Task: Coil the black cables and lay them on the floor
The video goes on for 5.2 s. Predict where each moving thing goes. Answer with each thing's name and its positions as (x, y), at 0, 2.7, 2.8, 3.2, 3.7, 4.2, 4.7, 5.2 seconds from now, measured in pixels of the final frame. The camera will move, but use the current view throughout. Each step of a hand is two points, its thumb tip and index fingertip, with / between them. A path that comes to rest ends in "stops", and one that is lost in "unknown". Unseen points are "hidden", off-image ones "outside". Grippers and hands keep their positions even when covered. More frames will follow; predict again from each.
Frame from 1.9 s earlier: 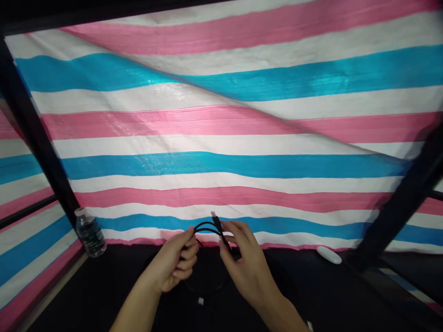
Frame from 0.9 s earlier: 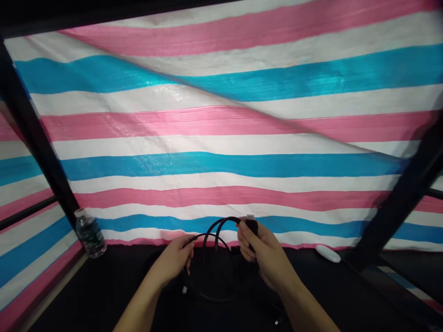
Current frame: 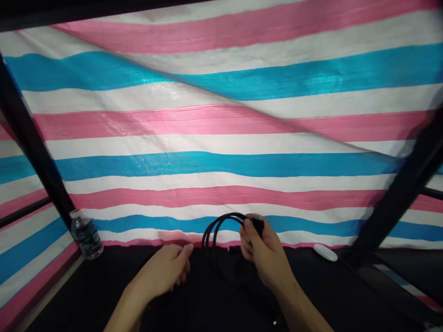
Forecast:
black cable: (227, 247) (159, 270) (159, 271) stops
black HDMI cable: (259, 281) (259, 281) (259, 281) (259, 281) (259, 281) (259, 281) (259, 281) (265, 274)
right hand: (243, 217)/(241, 223) (174, 254)/(178, 245) (179, 255)/(180, 248) (181, 278)/(176, 276) (177, 266)/(177, 257) (177, 267)/(178, 254) (233, 276)/(237, 273) (260, 279)/(256, 281)

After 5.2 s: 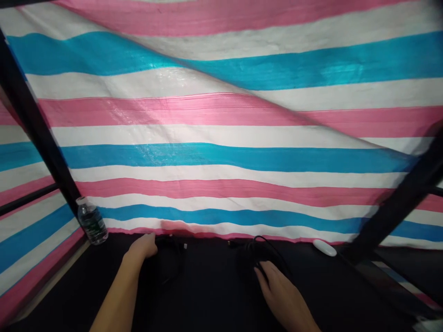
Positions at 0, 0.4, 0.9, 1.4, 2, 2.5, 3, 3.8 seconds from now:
black HDMI cable: (269, 263) (284, 260) (296, 257) (306, 239) (206, 243) (202, 232) (216, 254) (233, 211)
right hand: (259, 269)/(256, 270) (272, 258)/(273, 263) (298, 252)/(299, 263) (334, 235)/(343, 262) (240, 234)/(235, 210) (227, 242)/(213, 248) (223, 251)/(218, 265) (278, 207)/(278, 209)

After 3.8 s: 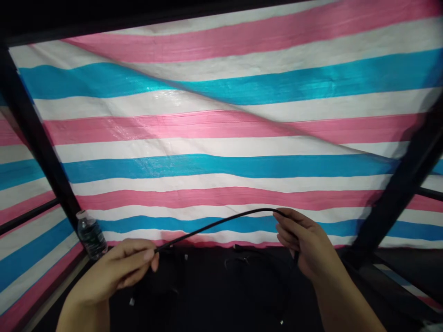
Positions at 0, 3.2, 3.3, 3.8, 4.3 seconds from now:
black HDMI cable: (225, 221) (129, 276) (132, 273) (195, 269) (203, 210)
right hand: (271, 214)/(273, 216) (268, 251)/(270, 249) (274, 258)/(266, 252) (203, 295)/(207, 311) (239, 229)/(226, 235)

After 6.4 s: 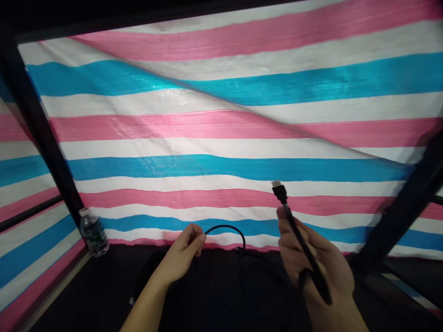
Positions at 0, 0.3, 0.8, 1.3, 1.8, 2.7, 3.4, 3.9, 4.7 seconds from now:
black HDMI cable: (277, 254) (271, 258) (268, 259) (284, 236) (296, 233) (238, 245) (232, 255) (210, 260) (220, 247)
left hand: (204, 234)/(203, 240) (191, 224)/(194, 224) (201, 276)/(208, 279) (236, 289)/outside (214, 253)/(211, 271) (210, 231)/(212, 241) (219, 248)/(214, 258) (214, 248)/(205, 269) (207, 229)/(200, 245)
right hand: (295, 221)/(291, 219) (299, 237)/(280, 239) (268, 229)/(264, 224) (296, 210)/(297, 219) (314, 218)/(317, 209) (254, 228)/(235, 240) (238, 252)/(222, 254) (220, 290)/(213, 245) (234, 253)/(226, 259)

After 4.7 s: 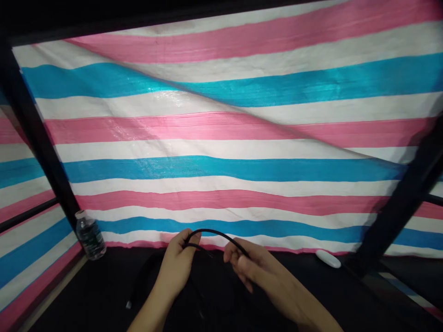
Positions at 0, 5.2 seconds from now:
black HDMI cable: (216, 249) (293, 217)
right hand: (229, 255)/(222, 260) (324, 214)/(324, 223)

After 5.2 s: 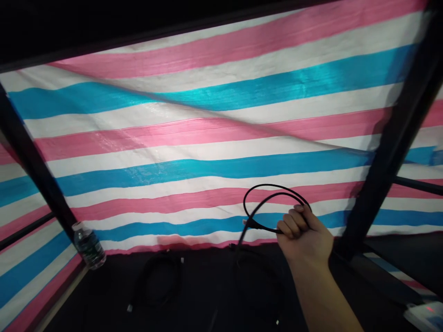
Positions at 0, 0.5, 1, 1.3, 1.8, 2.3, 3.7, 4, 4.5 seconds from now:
black HDMI cable: (273, 210) (231, 219) (230, 225) (226, 223) (230, 220) (207, 231) (215, 227) (189, 224) (159, 223)
right hand: (298, 205)/(299, 212) (253, 210)/(248, 218) (249, 210)/(248, 218) (253, 208)/(249, 218) (258, 219)/(258, 239) (227, 220)/(229, 240) (225, 224)/(230, 249) (203, 295)/(205, 281) (237, 249)/(238, 257)

